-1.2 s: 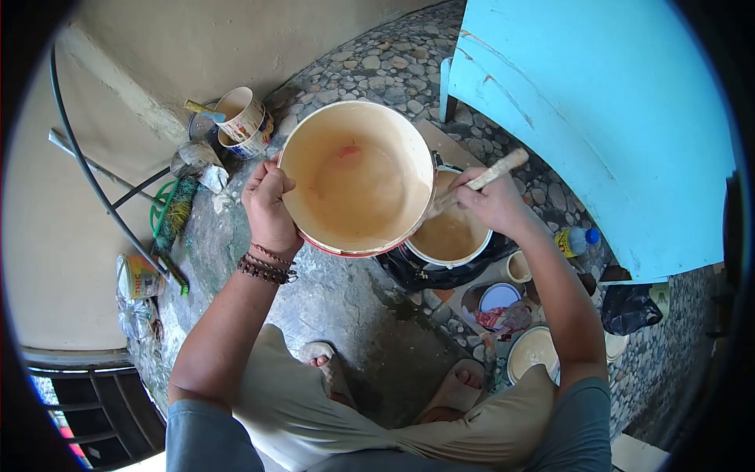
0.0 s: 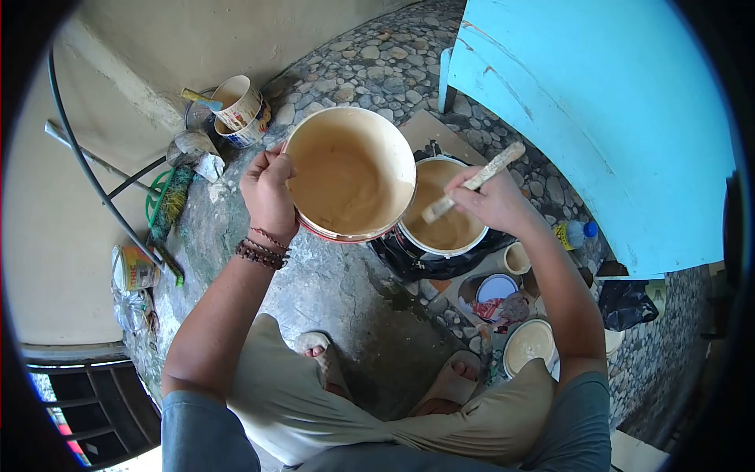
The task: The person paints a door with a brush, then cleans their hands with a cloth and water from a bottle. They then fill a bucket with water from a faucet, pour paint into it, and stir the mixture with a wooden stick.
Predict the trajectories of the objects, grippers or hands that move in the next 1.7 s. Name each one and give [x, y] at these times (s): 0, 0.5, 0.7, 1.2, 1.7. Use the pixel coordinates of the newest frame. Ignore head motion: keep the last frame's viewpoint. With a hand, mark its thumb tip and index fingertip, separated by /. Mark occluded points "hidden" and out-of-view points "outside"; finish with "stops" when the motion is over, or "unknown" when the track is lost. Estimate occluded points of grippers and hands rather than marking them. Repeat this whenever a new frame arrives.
paint-covered wooden stick: [470, 185] [465, 174] [486, 173] [491, 181] [497, 188]
left hand: [283, 158]/[287, 167] [294, 157]/[295, 168] [289, 158]/[290, 169] [289, 153]/[295, 150] [289, 157]/[290, 164]
right hand: [457, 193]/[453, 193] [450, 185]/[448, 186] [470, 177]/[471, 177] [479, 189]/[478, 192] [480, 194]/[480, 197]

